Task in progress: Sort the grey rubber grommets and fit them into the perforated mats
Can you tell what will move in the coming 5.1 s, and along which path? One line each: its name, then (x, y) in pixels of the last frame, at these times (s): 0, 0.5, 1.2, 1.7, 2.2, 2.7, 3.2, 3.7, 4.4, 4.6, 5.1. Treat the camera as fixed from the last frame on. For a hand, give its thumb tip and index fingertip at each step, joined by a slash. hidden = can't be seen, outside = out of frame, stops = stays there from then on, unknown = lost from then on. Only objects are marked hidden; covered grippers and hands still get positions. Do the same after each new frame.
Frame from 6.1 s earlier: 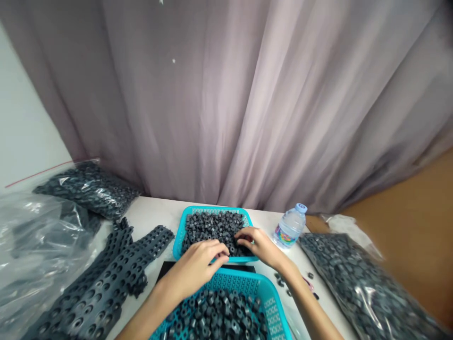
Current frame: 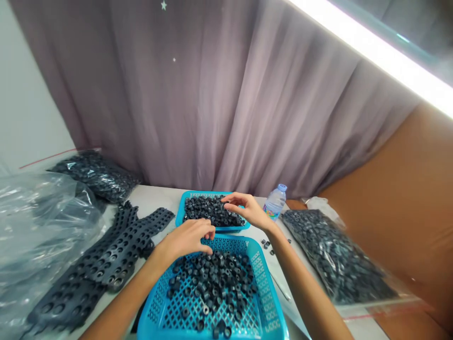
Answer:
grey rubber grommet: hidden hidden hidden (216, 206) (220, 200) (219, 202) (224, 203) (223, 200) (220, 198) (220, 200) (228, 208)
left hand: (214, 247)/(212, 238) (209, 233)/(207, 227) (210, 221)/(208, 216) (219, 212)/(218, 203) (220, 207)/(219, 199) (222, 208)/(220, 201) (224, 209)/(227, 199) (224, 203)/(225, 197) (215, 196)/(220, 197) (216, 198)/(221, 198) (227, 205)/(229, 206)
right hand: (226, 204)/(223, 201) (225, 206)/(222, 203) (225, 207)/(223, 204) (219, 210)/(216, 205) (227, 202)/(224, 195) (228, 204)/(227, 195) (230, 203)/(229, 195) (230, 201)/(228, 196) (238, 190)/(236, 197) (241, 199)/(243, 205) (245, 230)/(246, 228)

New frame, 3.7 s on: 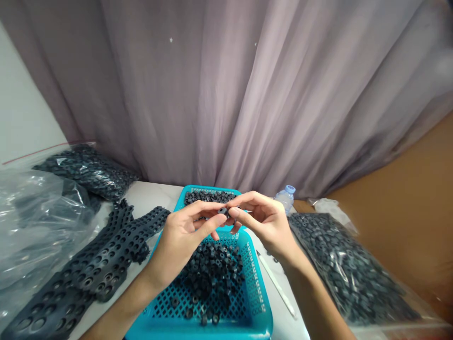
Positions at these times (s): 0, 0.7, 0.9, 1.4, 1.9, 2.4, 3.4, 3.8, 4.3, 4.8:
pink-handled metal snips: (288, 253) (288, 253) (288, 253) (288, 253) (288, 253) (288, 253) (288, 253) (282, 242) (282, 242) (300, 238)
grey rubber grommet: (224, 212) (220, 208) (220, 209) (229, 220) (238, 230) (234, 225) (270, 250) (296, 264) (305, 271) (291, 267)
left hand: (225, 215)/(226, 207) (214, 206)/(220, 206) (215, 208)/(221, 207) (227, 216)/(230, 216) (240, 233)/(240, 224) (236, 229)/(236, 218) (275, 259)/(270, 242) (301, 271)/(298, 255) (308, 277)/(308, 259) (289, 265)/(296, 258)
right hand: (232, 214)/(230, 207) (241, 201)/(239, 208) (244, 206)/(246, 212) (247, 235)/(247, 233) (255, 226)/(253, 217) (240, 225)/(236, 224) (268, 262)/(272, 264) (283, 240)/(280, 239) (279, 242)/(280, 242) (298, 239)/(296, 241)

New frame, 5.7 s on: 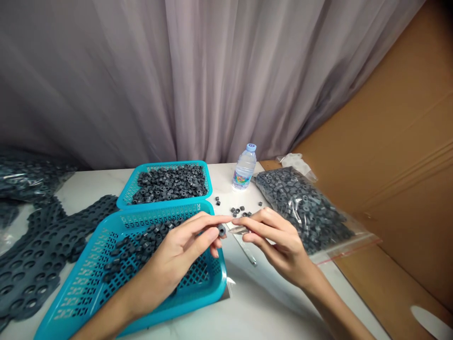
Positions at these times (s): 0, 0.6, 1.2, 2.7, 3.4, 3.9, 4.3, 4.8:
pink-handled metal snips: (241, 230) (242, 232) (244, 230) (243, 234) (244, 235) (247, 234) (243, 231) (246, 198)
grey rubber grommet: (222, 230) (226, 235) (227, 233) (230, 238) (232, 240) (232, 239) (226, 234) hidden
left hand: (215, 228)/(229, 220) (226, 237)/(229, 228) (224, 234)/(230, 222) (230, 238)/(233, 229) (230, 239)/(232, 231) (229, 238)/(233, 231) (225, 233)/(229, 224) (201, 222)/(209, 223)
right hand: (247, 236)/(235, 220) (247, 238)/(235, 222) (248, 237)/(238, 218) (251, 240)/(244, 221) (251, 241)/(243, 223) (255, 239)/(245, 222) (253, 236)/(242, 220) (251, 205)/(247, 193)

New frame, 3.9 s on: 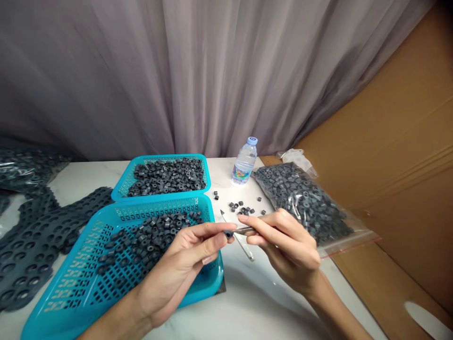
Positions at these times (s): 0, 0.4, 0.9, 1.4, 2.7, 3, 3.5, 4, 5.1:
pink-handled metal snips: (246, 230) (244, 226) (249, 193) (239, 188) hidden hidden hidden hidden hidden
grey rubber grommet: hidden hidden hidden hidden (158, 265) (122, 205) (137, 200) (146, 200) (151, 196)
left hand: (226, 233)/(231, 226) (222, 228)/(227, 219) (197, 216)/(206, 217) (170, 248)/(174, 252) (152, 267)/(163, 268) (116, 181)/(152, 187) (133, 198)/(143, 207) (139, 196)/(150, 205) (149, 205)/(153, 192)
right hand: (253, 235)/(243, 217) (251, 232)/(241, 214) (250, 200)/(246, 188) (240, 190)/(242, 188) (219, 186)/(217, 187) (127, 212)/(104, 204) (141, 206)/(134, 193) (170, 184)/(167, 177) (147, 193)/(161, 199)

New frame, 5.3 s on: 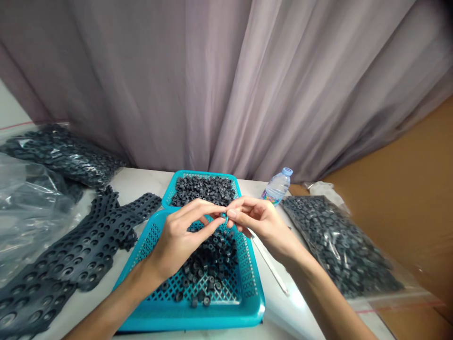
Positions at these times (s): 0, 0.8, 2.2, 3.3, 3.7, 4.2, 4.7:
grey rubber grommet: (225, 215) (225, 205) (221, 220) (219, 207) (220, 208) (200, 227) hidden
left hand: (220, 221)/(228, 212) (218, 217)/(218, 208) (223, 217)/(223, 223) (219, 216)/(218, 203) (218, 217)/(218, 204) (203, 229)/(207, 219) (188, 214)/(180, 220)
right hand: (229, 212)/(228, 216) (235, 204)/(231, 208) (218, 232)/(219, 217) (233, 208)/(226, 206) (234, 209)/(227, 206) (232, 211)/(226, 206) (225, 202)/(225, 200)

